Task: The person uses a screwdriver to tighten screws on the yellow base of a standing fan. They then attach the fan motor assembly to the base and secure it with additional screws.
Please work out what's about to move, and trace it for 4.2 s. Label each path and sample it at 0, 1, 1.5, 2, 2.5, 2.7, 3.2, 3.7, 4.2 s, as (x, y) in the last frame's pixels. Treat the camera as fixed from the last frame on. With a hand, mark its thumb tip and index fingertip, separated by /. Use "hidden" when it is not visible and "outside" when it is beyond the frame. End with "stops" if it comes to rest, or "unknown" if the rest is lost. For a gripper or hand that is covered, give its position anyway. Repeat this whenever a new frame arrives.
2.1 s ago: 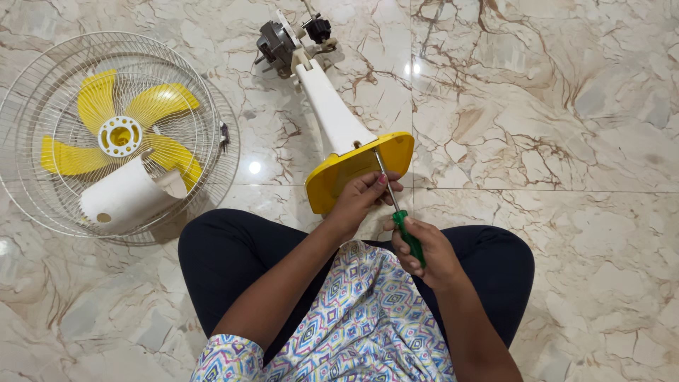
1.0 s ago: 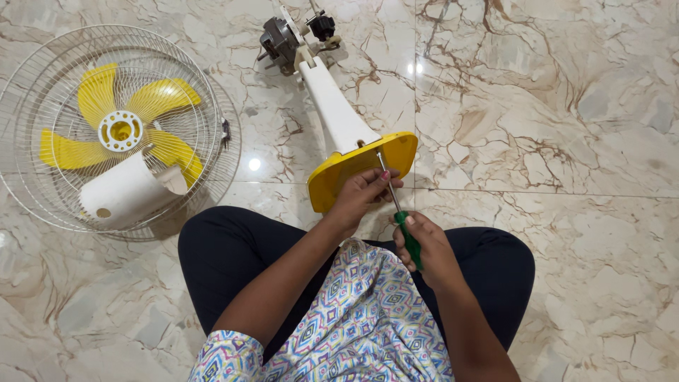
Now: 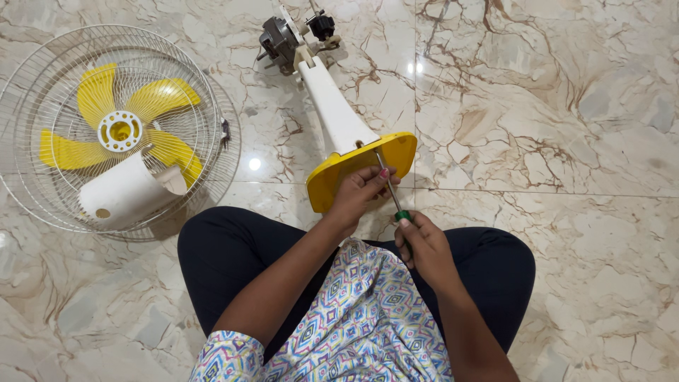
left hand: (385, 173)/(394, 173) (384, 174)/(392, 172) (384, 173)/(388, 173) (384, 172)/(391, 169) (386, 171)/(389, 171) (385, 171)/(389, 169) (384, 171)/(387, 170) (380, 168)/(386, 163) (377, 165)/(380, 165)
right hand: (405, 221)/(392, 220) (411, 212)/(389, 222) (394, 221)/(391, 217) (411, 208)/(387, 220) (400, 214)/(389, 213) (408, 210)/(387, 220) (393, 218)/(398, 210) (409, 206)/(387, 218) (393, 213)/(398, 208)

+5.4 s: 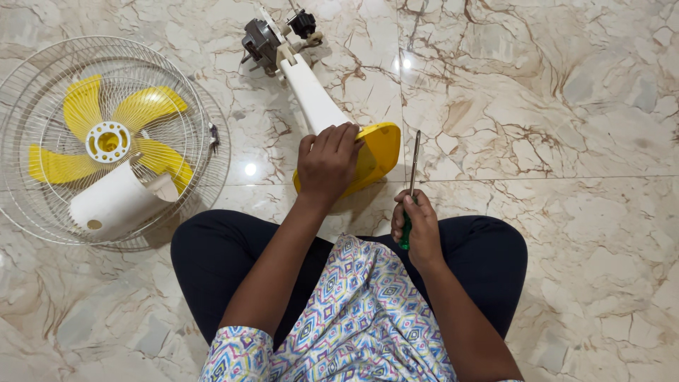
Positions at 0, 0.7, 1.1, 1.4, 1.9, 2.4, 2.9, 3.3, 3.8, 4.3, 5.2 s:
green-handled screwdriver: (411, 192) (394, 200) (387, 200) (387, 200) (380, 206) (379, 208) (386, 202) (384, 205) (389, 201) stops
left hand: (359, 142)/(354, 127) (357, 144)/(352, 130) (353, 147)/(352, 129) (353, 149)/(352, 129) (352, 149)/(353, 134) (354, 151)/(359, 132) (376, 190)/(370, 184) (380, 187)/(386, 189) (385, 184)/(389, 189) (383, 184)/(392, 182) (386, 188)/(383, 187)
right hand: (407, 197)/(399, 200) (384, 210)/(393, 196) (384, 209)/(389, 195) (385, 209)/(390, 196) (386, 206)/(370, 203) (392, 206)/(369, 202) (401, 199)/(383, 207) (398, 203)/(379, 216) (389, 224)/(403, 218) (398, 214)/(386, 218) (395, 212)/(389, 213)

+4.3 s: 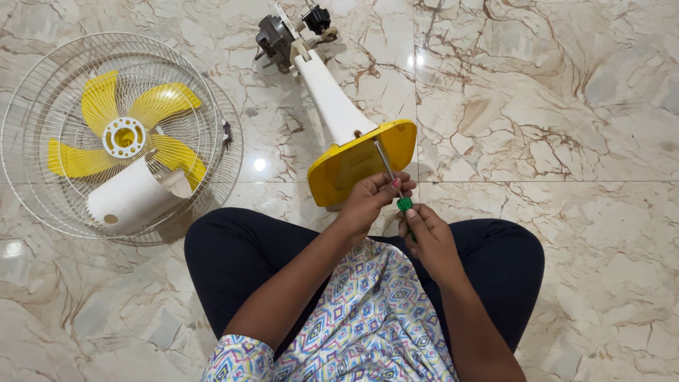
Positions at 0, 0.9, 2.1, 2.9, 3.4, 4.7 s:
left hand: (397, 183)/(406, 180) (399, 186)/(397, 185) (351, 153)/(362, 129) (352, 154)/(364, 132) (352, 154)/(363, 133) (394, 184)/(387, 179)
right hand: (412, 213)/(400, 217) (408, 210)/(402, 212) (407, 208)/(412, 202) (415, 202)/(398, 214) (404, 207)/(415, 197) (412, 199)/(399, 210)

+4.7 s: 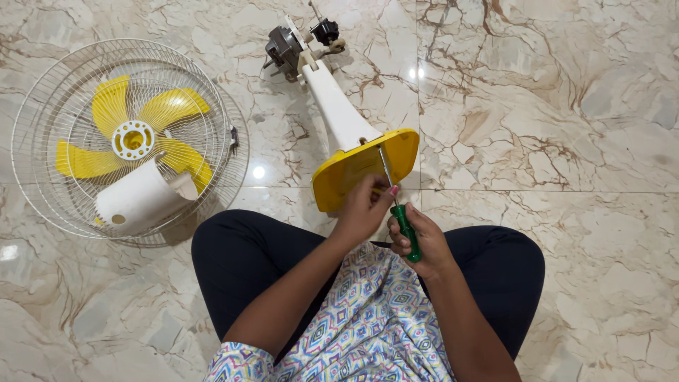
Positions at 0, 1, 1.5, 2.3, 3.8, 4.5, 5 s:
left hand: (395, 189)/(387, 185) (359, 163)/(363, 131) (348, 161)/(363, 136) (348, 160)/(363, 136) (351, 161)/(365, 137) (361, 167)/(368, 135) (391, 183)/(397, 174)
right hand: (411, 205)/(399, 215) (404, 215)/(413, 209) (411, 208)/(400, 219) (399, 212)/(408, 213) (406, 210)/(410, 200) (406, 208)/(385, 206) (408, 206)/(402, 221)

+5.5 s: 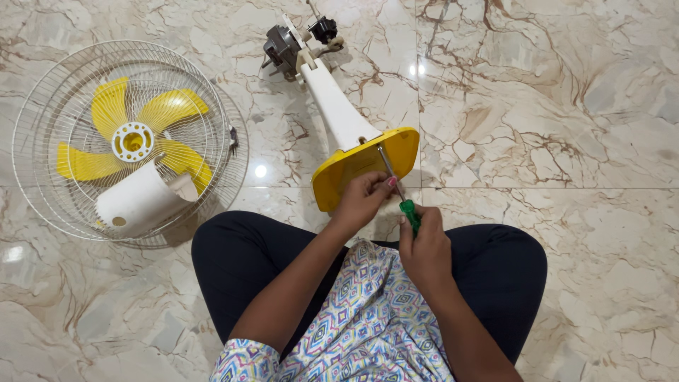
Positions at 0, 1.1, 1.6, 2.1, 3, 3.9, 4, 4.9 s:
green-handled screwdriver: (404, 199) (389, 203) (391, 199) (397, 199) (406, 195) (411, 192) (413, 191) (403, 195)
left hand: (395, 179)/(401, 180) (357, 160)/(375, 133) (382, 181)/(374, 174) (389, 177)/(396, 178) (343, 161)/(354, 133) stops
right hand: (403, 219)/(416, 210) (400, 215)/(391, 218) (403, 211)/(387, 215) (392, 228)/(412, 209) (419, 208)/(408, 212) (413, 208)/(423, 199) (416, 204)/(426, 196) (417, 201)/(398, 201)

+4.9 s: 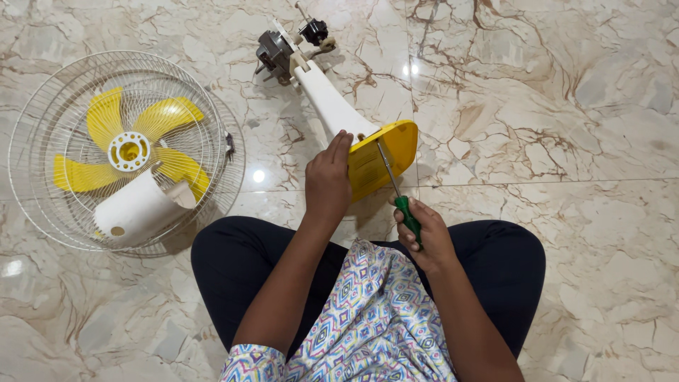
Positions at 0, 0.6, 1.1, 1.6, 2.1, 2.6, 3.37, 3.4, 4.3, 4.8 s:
green-handled screwdriver: (399, 195) (399, 195) (401, 195) (400, 197) (411, 190) (431, 194) (463, 179) (462, 180) (454, 179) (454, 179)
white fan stand with yellow base and motor: (341, 116) (341, 115) (341, 116) (343, 117) (342, 117) (342, 115) (348, 129) (349, 129) (343, 123) (343, 121)
left hand: (342, 165)/(348, 136) (341, 166)/(349, 135) (341, 166)/(349, 135) (344, 168)/(350, 137) (344, 165)/(349, 135) (342, 166)/(349, 134) (355, 164)/(353, 148) (355, 165)/(354, 149) (350, 176)/(354, 145) (350, 171)/(351, 141)
right hand: (413, 200)/(395, 202) (411, 199)/(395, 201) (404, 201)/(402, 197) (407, 201)/(388, 207) (409, 204)/(419, 195) (427, 200)/(414, 203) (448, 196)/(443, 185) (447, 197)/(443, 186) (431, 181)/(429, 179) (369, 169)/(376, 160)

